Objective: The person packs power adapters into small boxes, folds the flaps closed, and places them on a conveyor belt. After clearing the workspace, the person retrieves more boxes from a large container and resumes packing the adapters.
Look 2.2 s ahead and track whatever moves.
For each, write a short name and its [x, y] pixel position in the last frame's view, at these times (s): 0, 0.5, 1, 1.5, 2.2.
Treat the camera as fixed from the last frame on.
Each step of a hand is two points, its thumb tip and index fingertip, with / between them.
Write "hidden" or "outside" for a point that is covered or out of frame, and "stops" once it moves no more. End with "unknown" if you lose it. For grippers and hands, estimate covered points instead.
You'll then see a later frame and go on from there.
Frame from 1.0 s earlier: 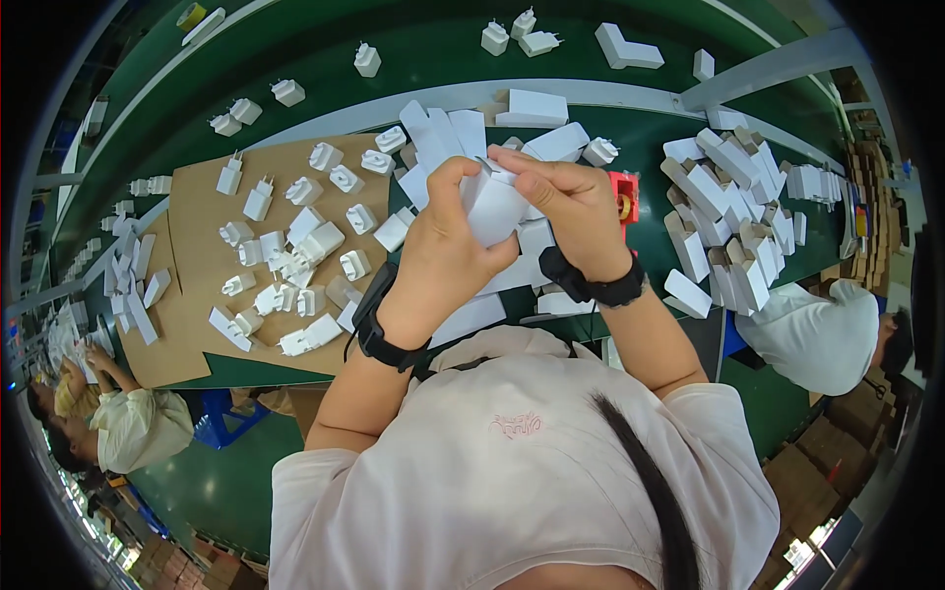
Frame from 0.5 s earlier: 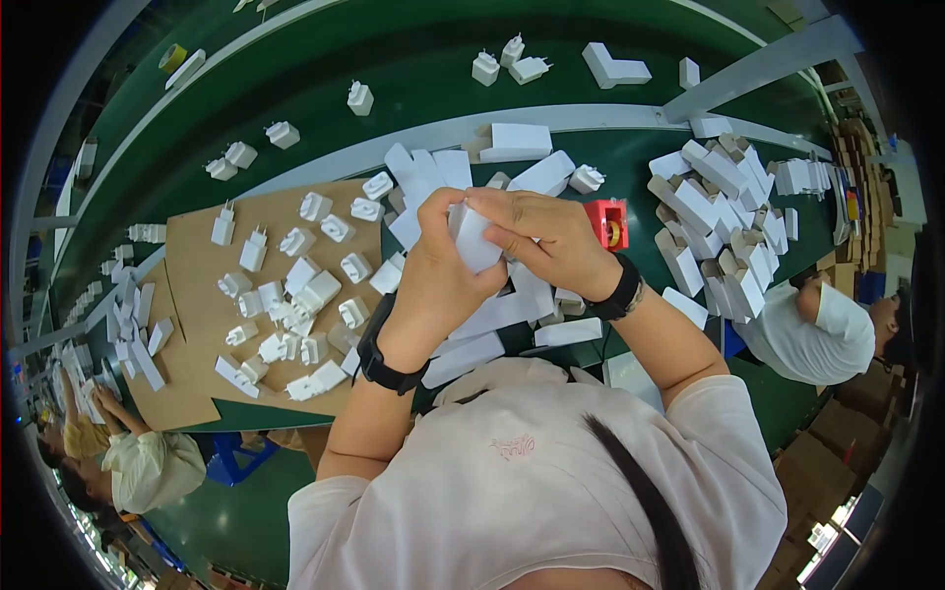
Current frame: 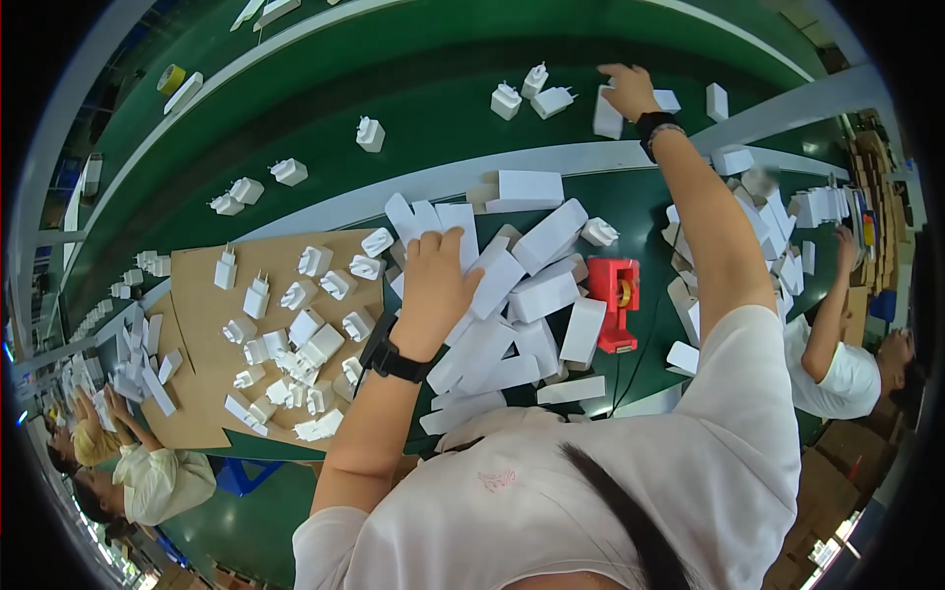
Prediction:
small white box: [608, 112] [624, 120] [664, 144] stops
small white box: [549, 236] [560, 218] [524, 250] [539, 277] [534, 299]
white power adapter: [552, 102] [589, 108] [614, 210] [557, 243] hidden
left hand: [476, 271]/[459, 232] [556, 259]/[539, 226] [532, 298]/[525, 230] [547, 300]/[533, 223] [545, 304]/[509, 228]
right hand: [607, 86]/[606, 66] [580, 109]/[586, 86] [629, 209]/[634, 153] [593, 253]/[585, 198] [579, 273]/[562, 236]

